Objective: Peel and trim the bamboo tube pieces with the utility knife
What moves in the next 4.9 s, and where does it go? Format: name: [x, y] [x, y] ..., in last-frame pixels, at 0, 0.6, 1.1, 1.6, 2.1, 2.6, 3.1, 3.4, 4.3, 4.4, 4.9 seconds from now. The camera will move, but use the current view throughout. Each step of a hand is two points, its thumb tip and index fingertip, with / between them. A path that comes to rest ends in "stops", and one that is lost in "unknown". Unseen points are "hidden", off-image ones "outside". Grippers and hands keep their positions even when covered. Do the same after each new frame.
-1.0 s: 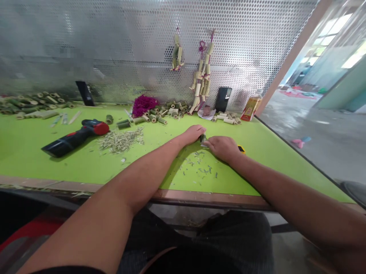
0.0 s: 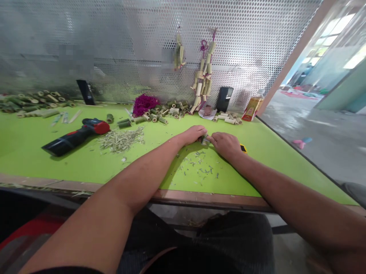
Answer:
right hand: [208, 138]/[213, 142] [205, 142]/[210, 146] [208, 137]/[212, 141] [204, 144]/[211, 149] [209, 137]/[214, 141] [205, 141]/[211, 146] [207, 137]/[213, 142] [202, 145]/[209, 149] [203, 146]/[209, 149] [203, 145]/[209, 149] [207, 137]/[212, 142]

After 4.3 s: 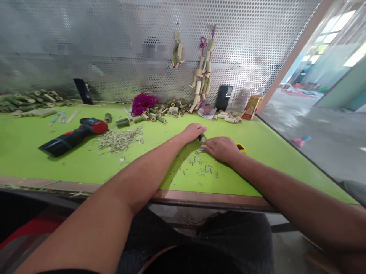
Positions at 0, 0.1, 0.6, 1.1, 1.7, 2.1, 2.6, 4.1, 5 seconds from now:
right hand: [203, 145]/[209, 148] [203, 144]/[209, 148] [206, 136]/[211, 141] [205, 139]/[211, 144] [207, 135]/[211, 140] [206, 136]/[211, 140] [204, 140]/[209, 144] [206, 137]/[212, 142] [205, 137]/[211, 142]

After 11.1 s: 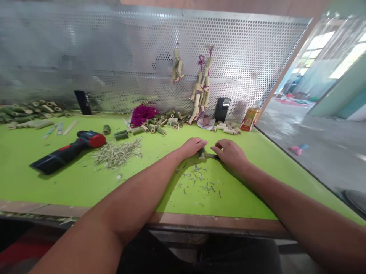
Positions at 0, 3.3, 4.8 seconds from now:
yellow and black utility knife: [222, 158] [230, 159] [230, 159]

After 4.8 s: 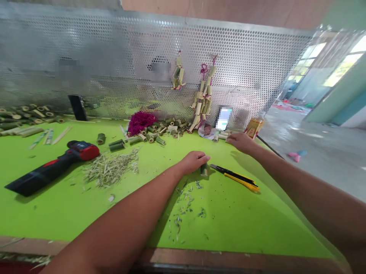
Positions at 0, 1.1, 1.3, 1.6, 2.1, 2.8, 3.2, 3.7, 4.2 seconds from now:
right hand: [227, 139]/[226, 142] [221, 130]/[221, 130] [220, 130]/[220, 130] [221, 131]/[220, 131] [225, 126]/[226, 129] [226, 127]/[225, 126] stops

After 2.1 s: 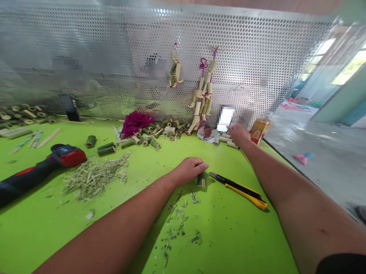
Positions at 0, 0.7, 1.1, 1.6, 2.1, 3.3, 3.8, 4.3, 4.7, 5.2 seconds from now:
right hand: [227, 128]/[228, 131] [229, 128]/[227, 127] stops

